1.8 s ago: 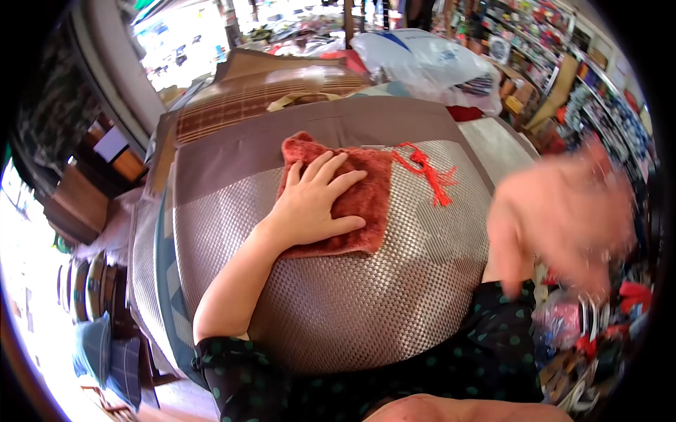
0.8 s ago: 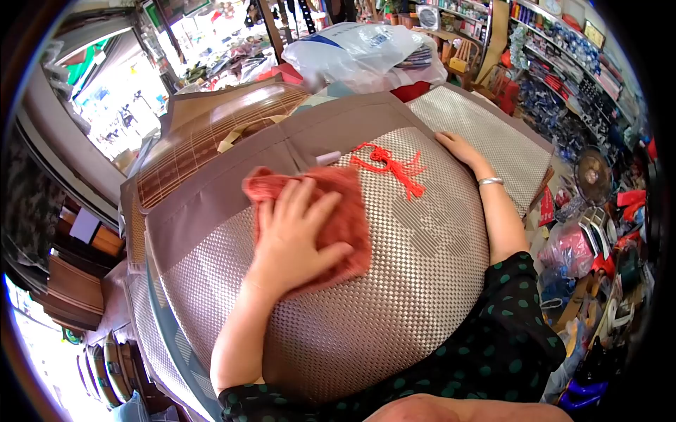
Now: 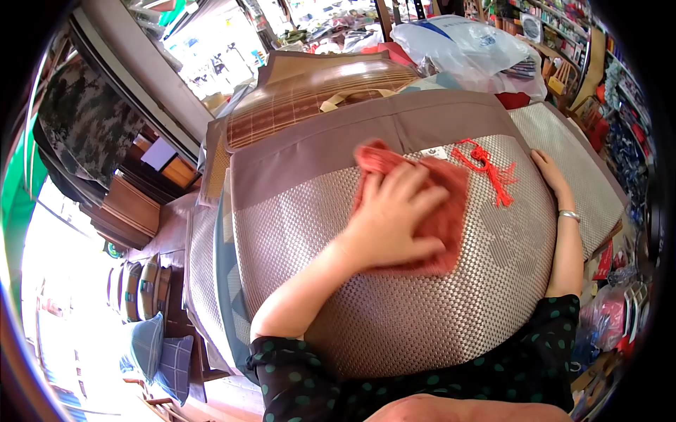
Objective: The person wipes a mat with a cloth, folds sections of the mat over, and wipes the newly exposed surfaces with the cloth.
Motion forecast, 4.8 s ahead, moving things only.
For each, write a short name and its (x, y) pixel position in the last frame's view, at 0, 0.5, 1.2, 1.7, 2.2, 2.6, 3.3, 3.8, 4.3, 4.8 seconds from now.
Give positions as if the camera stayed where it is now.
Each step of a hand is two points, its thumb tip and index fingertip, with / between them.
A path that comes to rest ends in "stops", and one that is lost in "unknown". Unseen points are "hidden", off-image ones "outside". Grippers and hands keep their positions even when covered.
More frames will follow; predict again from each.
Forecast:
rust-red cleaning cloth: (412, 211) (390, 192) (426, 217) (454, 267) (374, 181) (459, 275) (438, 235) (388, 190) (453, 261) (404, 206)
left hand: (431, 246)/(441, 192) (411, 215)/(410, 162) (437, 252)/(449, 195) (456, 318)/(492, 263) (397, 205)/(393, 154) (456, 324)/(493, 273) (448, 280)/(469, 224) (409, 216)/(409, 164) (452, 310)/(485, 257) (426, 239)/(431, 185)

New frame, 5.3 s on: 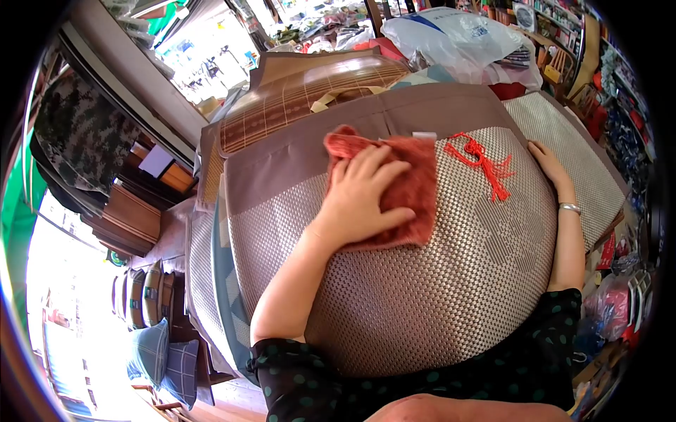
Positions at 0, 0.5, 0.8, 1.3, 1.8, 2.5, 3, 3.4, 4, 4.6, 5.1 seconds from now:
rust-red cleaning cloth: (380, 190) (449, 264) (376, 189) (456, 279) (349, 193) (350, 194) (433, 274) (350, 195) (403, 228) (442, 272) (381, 201)
left hand: (404, 216)/(400, 163) (451, 315)/(483, 262) (400, 212)/(395, 160) (447, 334)/(489, 282) (368, 224)/(368, 166) (357, 231)/(367, 171) (417, 330)/(463, 283) (362, 232)/(369, 172) (406, 273)/(430, 214) (433, 329)/(474, 277) (398, 240)/(403, 179)

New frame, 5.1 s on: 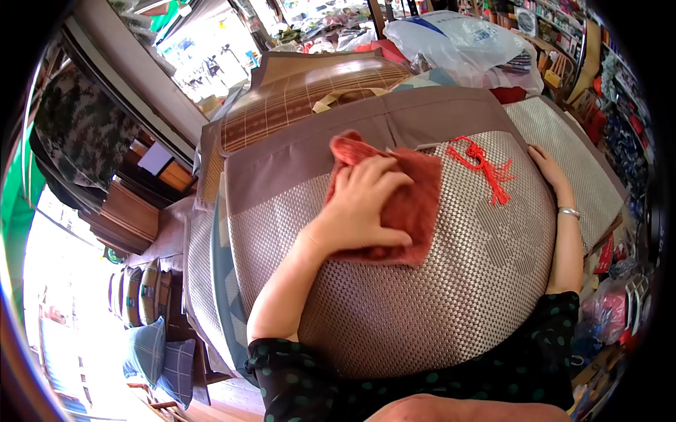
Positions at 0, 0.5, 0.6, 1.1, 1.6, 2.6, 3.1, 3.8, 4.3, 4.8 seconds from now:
rust-red cleaning cloth: (383, 203) (404, 217) (372, 192) (434, 267) (418, 256) (416, 249) (421, 243) (408, 216) (383, 193) (389, 198)
left hand: (399, 241)/(406, 180) (413, 256)/(428, 197) (388, 223)/(389, 167) (423, 318)/(460, 263) (419, 307)/(442, 247) (419, 294)/(443, 240) (434, 280)/(452, 229) (431, 254)/(434, 196) (408, 219)/(401, 165) (416, 226)/(411, 171)
right hand: (529, 149)/(529, 146) (528, 149)/(528, 146) (528, 149)/(529, 146) (527, 149)/(526, 146) (528, 150)/(526, 148) (528, 149)/(528, 147) (529, 149)/(528, 148) (530, 150)/(531, 147) (529, 150)/(530, 146) (454, 193)/(442, 144)

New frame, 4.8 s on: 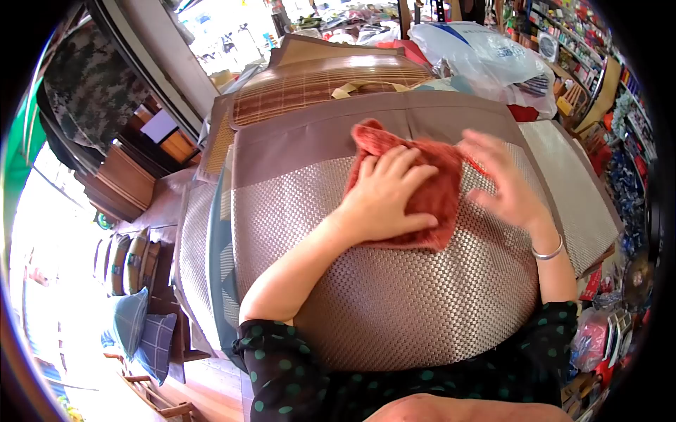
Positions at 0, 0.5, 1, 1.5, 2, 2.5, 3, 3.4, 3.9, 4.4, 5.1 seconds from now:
rust-red cleaning cloth: (405, 190) (402, 207) (477, 131) (410, 208) (412, 256) (447, 138) (441, 147) (384, 265) (414, 193) (393, 287) (400, 252)
left hand: (427, 221)/(429, 167) (330, 152)/(322, 128) (276, 182)/(266, 162) (275, 180)/(265, 161) (275, 181)/(265, 162) (274, 181)/(263, 162) (345, 393)/(353, 381) outside/(367, 398) (362, 415)/(372, 388) (365, 420)/(369, 384) (366, 410)/(367, 381)
right hand: (468, 194)/(463, 145) (395, 263)/(378, 197) (451, 148)/(464, 115) (403, 260)/(382, 209) (409, 313)/(381, 270) (430, 163)/(432, 129) (428, 167)/(428, 135) (398, 311)/(369, 270) (416, 220)/(405, 181) (418, 318)/(386, 291) (421, 291)/(389, 262)

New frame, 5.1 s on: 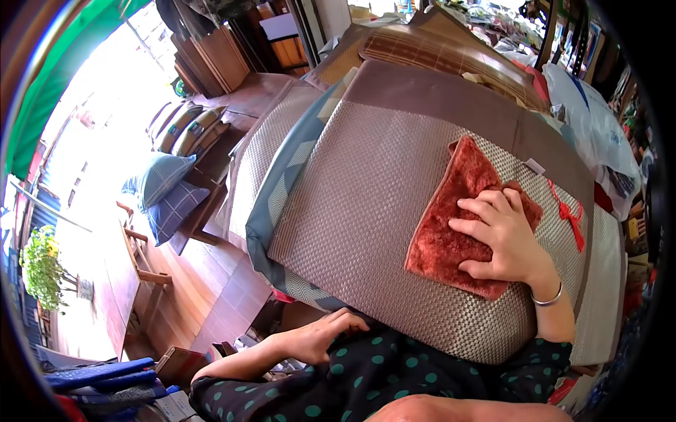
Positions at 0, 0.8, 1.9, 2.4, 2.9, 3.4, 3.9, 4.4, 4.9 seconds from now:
rust-red cleaning cloth: (469, 222) (503, 189) (477, 236) (544, 180) (499, 203) (470, 250) (539, 179) (519, 180) (482, 210)
left hand: (345, 355)/(365, 328) (339, 212)/(358, 200) unknown
right hand: (465, 267)/(457, 225) (487, 216)/(493, 175) (459, 281)/(457, 231) (528, 190)/(540, 165) (484, 237)/(488, 189) (455, 300)/(449, 251) (523, 196)/(535, 167) (510, 199)/(518, 167) (474, 251)/(475, 203)

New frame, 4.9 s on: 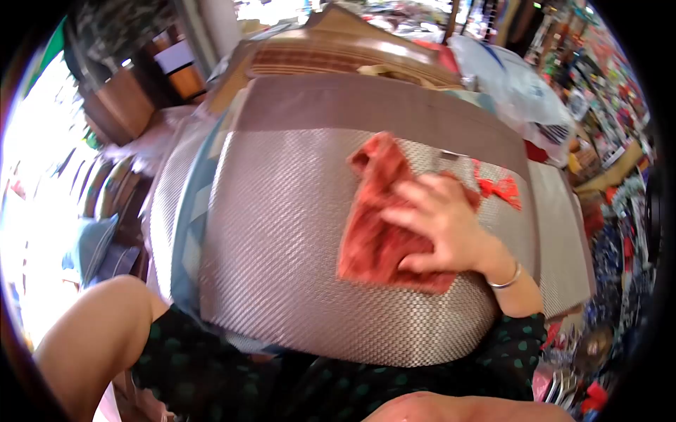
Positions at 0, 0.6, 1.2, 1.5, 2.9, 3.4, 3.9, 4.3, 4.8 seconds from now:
rust-red cleaning cloth: (401, 219) (413, 199) (388, 255) (457, 162) (471, 162) (400, 291) (416, 252) (450, 177) (411, 253)
right hand: (404, 264)/(392, 214) (416, 232)/(412, 185) (401, 303)/(388, 250) (456, 179)/(459, 146) (457, 179)/(466, 147) (413, 346)/(386, 311) (413, 308)/(398, 258) (444, 209)/(446, 164) (413, 300)/(398, 253)

